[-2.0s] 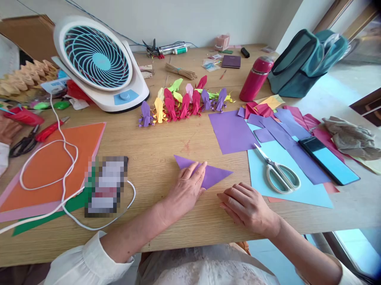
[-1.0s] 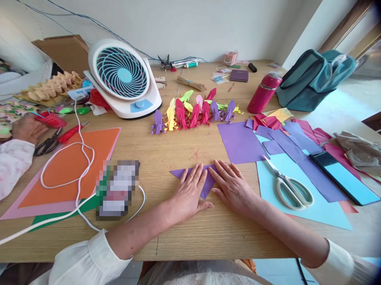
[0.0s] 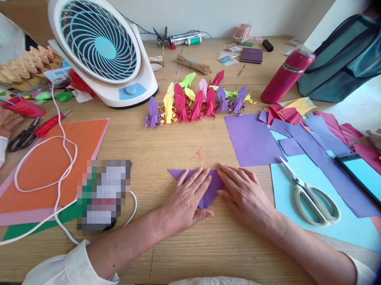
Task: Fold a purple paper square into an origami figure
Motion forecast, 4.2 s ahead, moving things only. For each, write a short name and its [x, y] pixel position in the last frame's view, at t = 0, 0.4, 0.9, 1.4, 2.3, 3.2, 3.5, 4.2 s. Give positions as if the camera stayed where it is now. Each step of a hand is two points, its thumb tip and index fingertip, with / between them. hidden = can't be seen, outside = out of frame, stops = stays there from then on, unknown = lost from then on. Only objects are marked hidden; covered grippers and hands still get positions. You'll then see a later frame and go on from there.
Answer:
folded purple paper triangle: [206, 184] [208, 185] [208, 189] [209, 193] [215, 199] [226, 192] [228, 192] [228, 197]
left hand: [217, 220]/[212, 178] [217, 224]/[212, 179] [208, 196]/[211, 175] [209, 186]/[210, 182] [217, 188]/[221, 192] [227, 194]/[213, 194] unknown
right hand: [220, 191]/[215, 171] [221, 191]/[221, 164] [222, 184]/[228, 178] [227, 184]/[233, 188] [228, 189]/[223, 187] [234, 197]/[224, 195] [236, 193]/[223, 195] [241, 193]/[223, 193]

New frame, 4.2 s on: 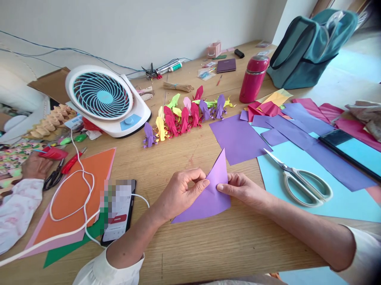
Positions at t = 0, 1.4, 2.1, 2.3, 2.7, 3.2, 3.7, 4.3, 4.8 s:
left hand: [209, 179]/[199, 192] [202, 181]/[212, 175] [203, 196]/[208, 187] [204, 198]/[208, 190] [202, 200]/[209, 197] [197, 190]/[203, 182] stops
right hand: [219, 186]/[210, 190] [220, 176]/[220, 170] [223, 174]/[221, 167] [223, 173]/[221, 164] [223, 173]/[221, 163] [223, 174]/[220, 163] [217, 177]/[220, 157] [219, 179]/[215, 163] [220, 189]/[206, 187]

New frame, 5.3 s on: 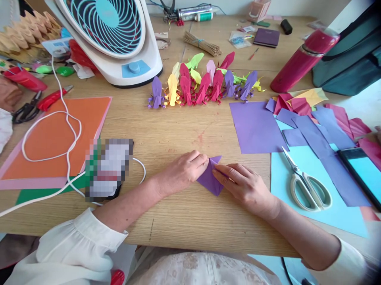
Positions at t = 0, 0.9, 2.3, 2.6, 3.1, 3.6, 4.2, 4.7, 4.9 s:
left hand: [202, 167]/[208, 161] [209, 174]/[210, 161] [209, 174]/[211, 161] [209, 174]/[211, 161] [205, 171]/[211, 165] [204, 174]/[212, 168] [201, 174]/[212, 171] stops
right hand: [227, 178]/[212, 174] [229, 182]/[216, 177] [227, 185]/[212, 178] [227, 185]/[213, 178] [228, 186]/[213, 179] [228, 185]/[212, 180] [227, 193]/[217, 191] [228, 198]/[220, 196] [228, 198]/[220, 196]

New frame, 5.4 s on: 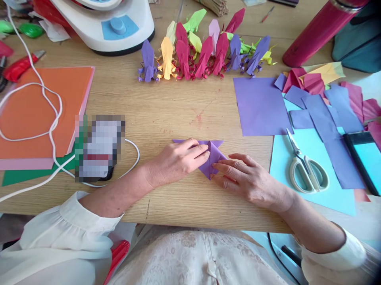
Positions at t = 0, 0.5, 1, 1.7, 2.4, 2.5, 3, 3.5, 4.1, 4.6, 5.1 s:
left hand: [200, 157]/[209, 154] [198, 157]/[213, 150] [197, 157]/[213, 150] [205, 167]/[216, 156] [210, 170]/[214, 153] [211, 169]/[214, 153] [209, 165]/[215, 153] [211, 162]/[216, 155] [209, 165]/[216, 155] stops
right hand: [225, 182]/[217, 180] [226, 182]/[218, 181] [225, 182]/[218, 181] [225, 184]/[215, 181] [224, 185]/[211, 179] [224, 186]/[210, 179] [223, 187]/[210, 181] [224, 186]/[209, 181] [222, 169]/[213, 157] [215, 165]/[211, 149] [214, 165]/[211, 148]

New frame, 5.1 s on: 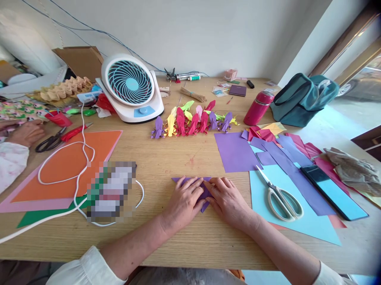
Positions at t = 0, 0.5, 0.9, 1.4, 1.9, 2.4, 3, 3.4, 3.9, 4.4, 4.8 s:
right hand: [207, 198]/[203, 183] [207, 197]/[203, 183] [207, 197]/[204, 184] [206, 198]/[201, 181] [208, 199]/[203, 184] [209, 200]/[203, 185] [210, 202]/[206, 188] [210, 202]/[205, 187] [214, 205]/[206, 187] [215, 204]/[208, 188] [225, 199]/[214, 186]

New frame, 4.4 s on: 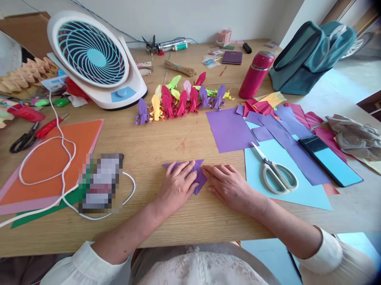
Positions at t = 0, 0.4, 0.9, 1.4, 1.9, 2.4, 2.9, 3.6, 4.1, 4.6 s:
left hand: [196, 182]/[197, 176] [196, 182]/[198, 176] [196, 182]/[198, 177] [196, 182]/[197, 176] [196, 182]/[198, 168] stops
right hand: [208, 187]/[200, 172] [217, 181]/[206, 169] [213, 184]/[203, 173] [215, 185]/[209, 181] [214, 185]/[207, 177] [210, 184]/[202, 173] [208, 185]/[200, 171] [207, 184]/[200, 172] [210, 184]/[201, 175] [213, 186]/[204, 179]

